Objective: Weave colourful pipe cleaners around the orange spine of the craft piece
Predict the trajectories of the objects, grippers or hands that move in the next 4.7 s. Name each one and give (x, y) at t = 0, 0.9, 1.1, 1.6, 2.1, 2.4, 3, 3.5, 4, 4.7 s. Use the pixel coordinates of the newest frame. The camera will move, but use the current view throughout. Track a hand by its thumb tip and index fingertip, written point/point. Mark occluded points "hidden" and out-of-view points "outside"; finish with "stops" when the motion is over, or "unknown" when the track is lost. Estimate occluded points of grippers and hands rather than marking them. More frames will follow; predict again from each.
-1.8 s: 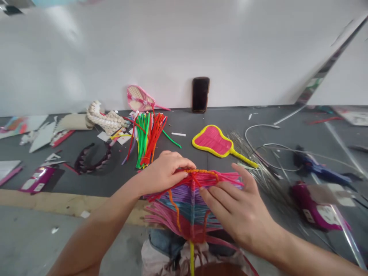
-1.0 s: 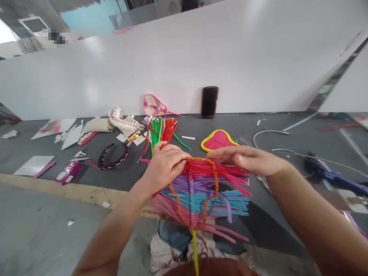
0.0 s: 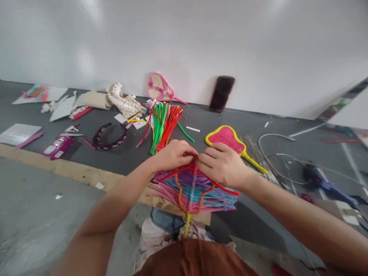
red pipe cleaner: (200, 172) (196, 157) (202, 159) (205, 165) (207, 163) (207, 169) (208, 165) (209, 163) (201, 147) (206, 160)
left hand: (191, 157)/(198, 158) (191, 157)/(198, 159) (189, 156)/(197, 158) (190, 156)/(197, 156) (195, 155)/(198, 156) (195, 156)/(197, 158) (195, 157)/(198, 159) (197, 165)/(198, 161) (199, 155)/(193, 160) (197, 161)/(198, 164)
right hand: (200, 163)/(200, 165) (198, 164)/(197, 167) (209, 165)/(202, 166) (213, 164)/(209, 166) (215, 166)/(209, 168) (215, 168)/(209, 168) (218, 168)/(211, 170) (218, 168)/(210, 169) (215, 168)/(208, 168) (221, 171)/(212, 172)

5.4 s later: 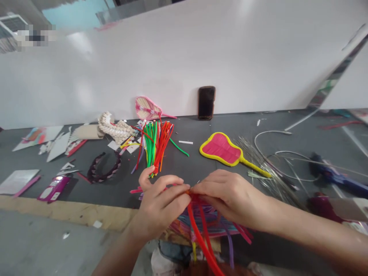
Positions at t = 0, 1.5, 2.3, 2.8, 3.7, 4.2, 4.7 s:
multicoloured pipe cleaner craft piece with orange frame: (193, 221) (188, 217) stops
red pipe cleaner: (196, 226) (194, 184) (190, 179) (186, 179) (186, 184) (184, 185) (182, 189)
left hand: (185, 194)/(190, 200) (185, 181)/(189, 186) (185, 179)/(190, 179) (187, 181)/(189, 186) (181, 181)/(185, 183) (182, 185)/(186, 186) (182, 186)/(185, 190)
right hand: (202, 192)/(189, 194) (198, 185)/(197, 189) (193, 180)/(192, 183) (196, 182)/(192, 185) (203, 192)/(197, 195) (198, 168)/(197, 175) (190, 192)/(195, 194)

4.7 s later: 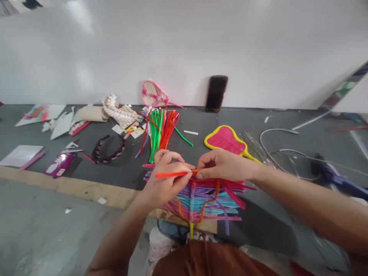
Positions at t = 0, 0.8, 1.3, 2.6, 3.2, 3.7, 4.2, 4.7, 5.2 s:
multicoloured pipe cleaner craft piece with orange frame: (193, 199) (191, 197) (192, 201) (184, 275) outside outside (186, 252) (193, 219) (189, 220)
left hand: (188, 171)/(191, 174) (180, 184)/(187, 170) (189, 173)/(191, 175) outside outside unknown
right hand: (196, 177)/(200, 179) (195, 172)/(198, 177) (195, 175)/(198, 179) outside outside outside outside (243, 151)/(243, 148) (246, 151)/(245, 136)

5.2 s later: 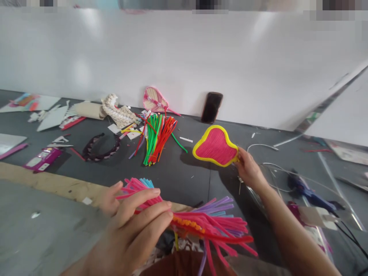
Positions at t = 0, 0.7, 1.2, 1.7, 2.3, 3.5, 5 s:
multicoloured pipe cleaner craft piece with orange frame: (181, 219) (174, 229) (177, 214) (177, 214) (179, 207) (178, 199) (176, 204)
pink fan with yellow rim and handle: (216, 147) (213, 153) (207, 161) stops
left hand: (158, 220)/(170, 216) (159, 214)/(168, 221) (173, 194)/(176, 197) (178, 191)/(181, 182) (181, 181)/(181, 184) (176, 176)/(176, 178) (178, 177)/(181, 177)
right hand: (235, 162)/(235, 148) (229, 167)/(230, 152) (227, 165)/(218, 159) (188, 193)/(186, 189) (192, 187)/(190, 182) (223, 174)/(215, 170) (187, 180)/(181, 177)

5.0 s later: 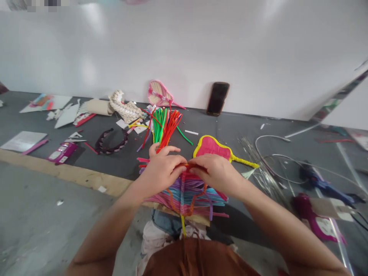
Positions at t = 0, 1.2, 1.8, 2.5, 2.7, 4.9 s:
multicoloured pipe cleaner craft piece with orange frame: (182, 191) (182, 189) (183, 192) (194, 147) (198, 148) hidden
left hand: (183, 166)/(186, 166) (159, 162)/(164, 157) (183, 167)/(185, 168) (156, 164)/(148, 150) (175, 176)/(176, 162) unknown
right hand: (192, 169)/(186, 167) (195, 169)/(190, 169) (194, 169)/(190, 170) (220, 136)/(217, 136) (228, 134)/(223, 135) (226, 162)/(217, 157)

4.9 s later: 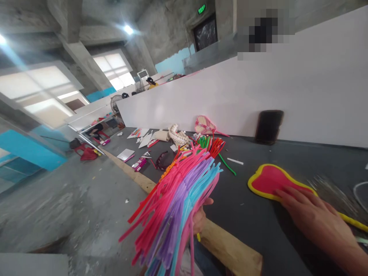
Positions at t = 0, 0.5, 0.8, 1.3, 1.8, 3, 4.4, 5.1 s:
multicoloured pipe cleaner craft piece with orange frame: hidden hidden (220, 190) (228, 208) (247, 229) (239, 229) (240, 234) (240, 234)
right hand: (288, 204)/(272, 193) (287, 201)/(275, 191) (303, 192)/(295, 180) (308, 196)/(294, 179) unknown

